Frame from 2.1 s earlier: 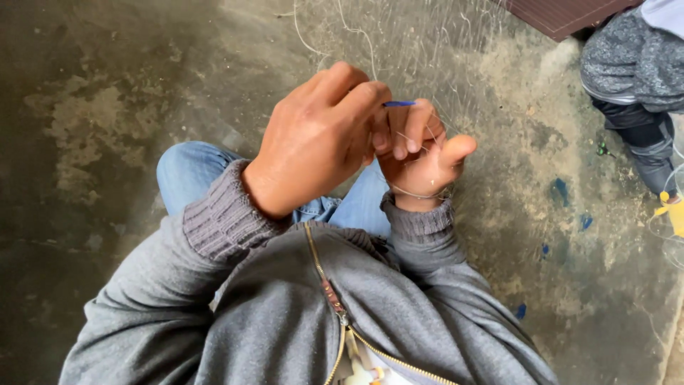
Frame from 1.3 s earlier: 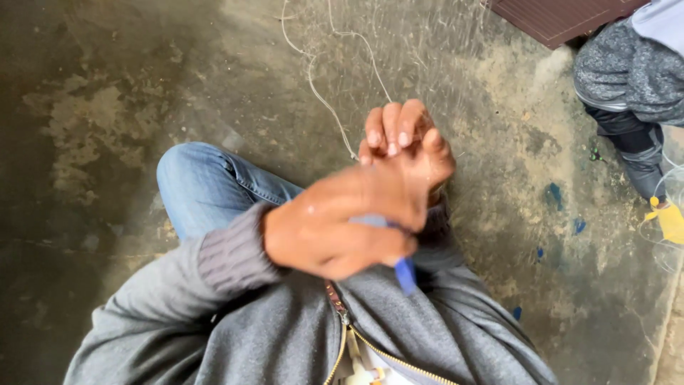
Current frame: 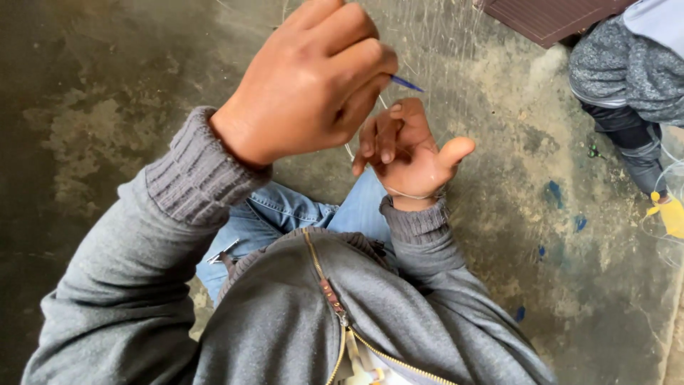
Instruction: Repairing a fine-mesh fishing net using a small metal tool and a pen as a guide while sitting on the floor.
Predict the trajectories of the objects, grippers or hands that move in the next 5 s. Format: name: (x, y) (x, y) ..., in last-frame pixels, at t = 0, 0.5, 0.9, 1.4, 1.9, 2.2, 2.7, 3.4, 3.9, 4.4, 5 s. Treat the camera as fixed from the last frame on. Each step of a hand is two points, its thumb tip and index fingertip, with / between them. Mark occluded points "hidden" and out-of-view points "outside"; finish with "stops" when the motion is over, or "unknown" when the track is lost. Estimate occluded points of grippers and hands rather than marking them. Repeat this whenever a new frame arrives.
blue plastic netting needle: (395, 79) (434, 215) (431, 289) (363, 79) (386, 108) (290, 110) (331, 308) (380, 287) (390, 296) (572, 261) (478, 31)
fine-mesh fishing net with white cord: (417, 62) (391, 68) (385, 67) (398, 59) (426, 60) (400, 64) (386, 67) (385, 69) (388, 65) (370, 39) (291, 21)
left hand: (387, 61)/(380, 69) (437, 240)/(449, 238) (414, 288)/(416, 282) (350, 76)/(355, 68) (372, 102)/(397, 64) (309, 121)/(329, 106) (320, 298)/(348, 294) (364, 286)/(379, 282) (378, 295)/(399, 287) (548, 263)/(562, 257) (393, 73)/(443, 75)
right hand: (470, 147)/(394, 115) (457, 148)/(404, 110) (440, 140)/(388, 124) (426, 127)/(409, 132) (473, 131)/(400, 115) (466, 138)/(416, 87) (475, 138)/(426, 91) (485, 138)/(426, 100) (491, 121)/(432, 79) (425, 122)/(393, 63) (438, 69)/(406, 61)

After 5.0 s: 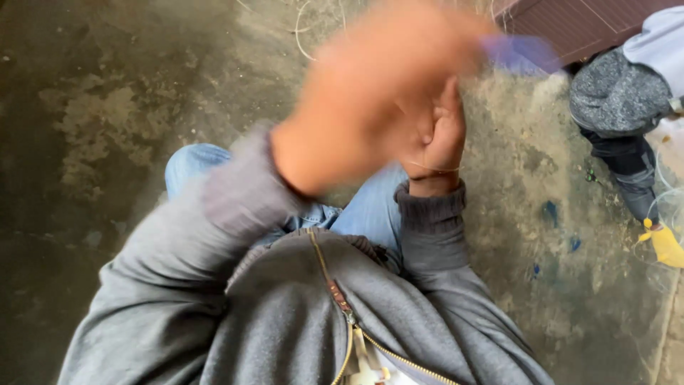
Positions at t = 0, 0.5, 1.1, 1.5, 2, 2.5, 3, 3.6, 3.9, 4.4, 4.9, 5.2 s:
blue plastic netting needle: (508, 51) (407, 81) (361, 26) (83, 99) (441, 288) (403, 100) (431, 117) (417, 112) (447, 129) (329, 301) (413, 307) (437, 276)
fine-mesh fishing net with white cord: (321, 30) (427, 53) (419, 62) (412, 69) (412, 70) (431, 62) (432, 64) (430, 68) (428, 62) (430, 67) (415, 47) (413, 44)
left hand: (422, 85)/(471, 89) (391, 76)/(403, 68) (361, 35)/(369, 30) (98, 115)/(108, 94) (427, 282)/(430, 284) (382, 99)/(391, 97) (410, 107)/(415, 105) (402, 101)/(407, 101) (435, 132)/(448, 108) (343, 323)/(354, 290) (430, 361)/(438, 353) (432, 333)/(429, 322)
right hand: (456, 85)/(427, 76) (454, 98)/(429, 97) (462, 114)/(412, 94) (493, 140)/(434, 105) (421, 154)/(428, 117) (517, 138)/(444, 118) (497, 130)/(433, 130) (485, 115)/(440, 135) (462, 125)/(427, 160) (489, 139)/(438, 107) (485, 152)/(414, 93) (494, 158)/(431, 90)

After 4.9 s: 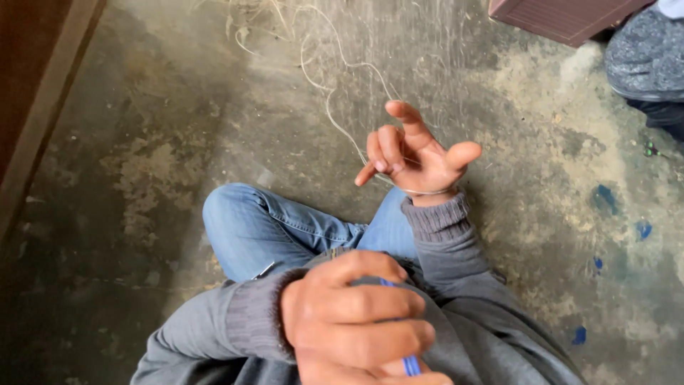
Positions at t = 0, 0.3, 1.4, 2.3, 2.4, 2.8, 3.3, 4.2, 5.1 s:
blue plastic netting needle: (400, 321) (419, 294) (410, 374) stops
metal nail clipper: (263, 271) (263, 271) hidden (269, 213) (292, 187) (362, 139) (364, 141) hidden (327, 216)
fine-mesh fishing net with white cord: (385, 64) (384, 61) (411, 43) (409, 83) (407, 88) (412, 93) (409, 92) (393, 109) (324, 133)
left hand: (418, 375)/(427, 366) (414, 346)/(415, 335) (265, 289)/(273, 257) (275, 226)/(271, 201) (298, 199)/(293, 172) (364, 159)/(354, 119) (369, 156)/(354, 136) (343, 185)/(345, 185) (349, 222)/(339, 217)
right hand: (476, 151)/(393, 107) (489, 155)/(410, 100) (481, 128)/(413, 105) (475, 140)/(394, 113) (468, 144)/(387, 115) (470, 158)/(393, 119) (466, 159)/(390, 122) (476, 118)/(473, 96) (455, 183)/(395, 164)

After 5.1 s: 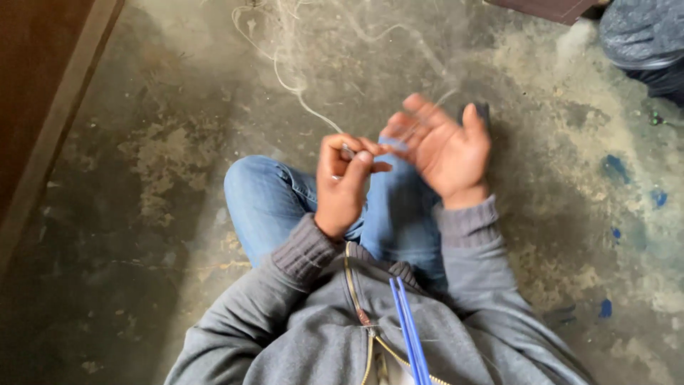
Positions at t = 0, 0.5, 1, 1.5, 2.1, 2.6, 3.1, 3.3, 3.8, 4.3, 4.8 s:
metal nail clipper: (346, 156) (333, 146) (327, 167) (322, 111) (269, 88) (264, 92) (315, 114) (331, 122) (365, 137) stops
fine-mesh fishing net with white cord: (342, 64) (339, 84) (342, 104) (357, 69) outside outside outside outside outside outside outside
left hand: (370, 155)/(359, 151) (335, 135)/(328, 131) (323, 156)/(316, 148) (325, 94)/(310, 79) (262, 74)/(242, 65) (270, 89)/(261, 80) (382, 159)/(377, 143) (389, 149)/(381, 134) (292, 59)/(294, 68) (323, 61)/(357, 71) (224, 75)/(244, 79)
right hand: (474, 108)/(412, 99) (486, 128)/(477, 125) (465, 123)/(454, 120) (489, 63)/(485, 57) (451, 38)/(450, 40) (424, 59)/(423, 59) (404, 72)/(401, 71) (407, 71)/(405, 68) (437, 44)/(434, 45) (391, 74)/(393, 71) (443, 67)/(449, 64)

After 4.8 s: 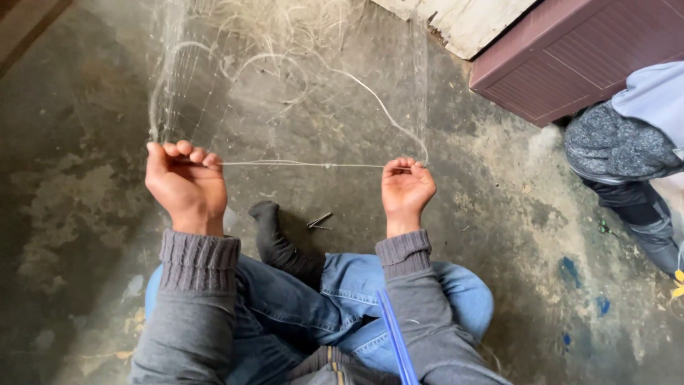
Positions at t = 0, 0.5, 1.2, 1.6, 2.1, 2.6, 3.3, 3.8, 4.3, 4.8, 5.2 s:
fine-mesh fishing net with white cord: (273, 75) (292, 96) (307, 122) (336, 138) (337, 145) (335, 151) (327, 151) (327, 153) (334, 149) (332, 151) (318, 149)
left hand: (150, 142)/(175, 152) (277, 160)/(279, 154) (230, 154)/(245, 172) (303, 182)/(311, 175) (279, 166)/(288, 164) (275, 163)/(284, 162) (267, 163)/(277, 155) (268, 164)/(277, 158) (294, 177)/(300, 169) (269, 168)/(281, 166) (256, 164)/(270, 165)
right hand: (413, 166)/(418, 165) (414, 160)/(392, 155) (439, 191)/(460, 176) (475, 190)/(443, 154) (492, 194)/(414, 140) (473, 184)/(428, 149) (460, 195)/(385, 149) (439, 181)/(367, 156) (445, 187)/(388, 166) (444, 183)/(396, 159) (408, 189)/(416, 161)

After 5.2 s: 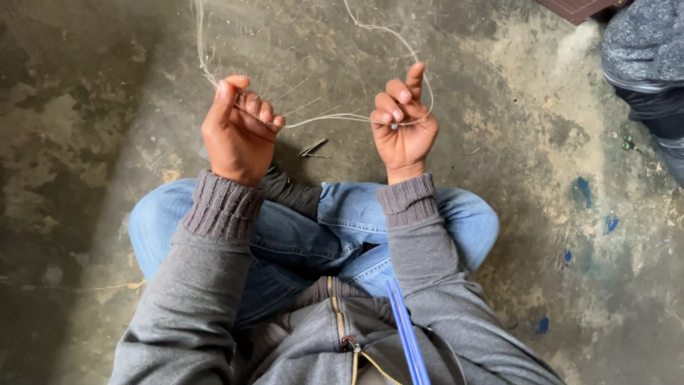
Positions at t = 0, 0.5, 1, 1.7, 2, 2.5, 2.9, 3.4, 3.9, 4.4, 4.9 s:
fine-mesh fishing net with white cord: (299, 59) (326, 56) (330, 64) (330, 67) (333, 66) (334, 64) (327, 69) (339, 71) (344, 55) (323, 55) (321, 56)
left hand: (225, 82)/(243, 83) (278, 116)/(283, 113) (281, 114)/(288, 111) (283, 112)/(289, 110) (283, 111)/(289, 110) (280, 110)/(286, 108) (273, 106)/(281, 106) (277, 107)/(287, 105) (338, 120)/(338, 100) (327, 103)/(331, 101) (325, 107)/(328, 101)
right hand: (410, 105)/(420, 69) (426, 102)/(453, 82) (507, 116)/(447, 39) (507, 102)/(431, 106) (512, 108)/(415, 64) (492, 93)/(434, 118) (483, 91)/(429, 95) (471, 102)/(418, 113) (451, 113)/(383, 115) (401, 98)/(375, 98) (378, 105)/(380, 103)

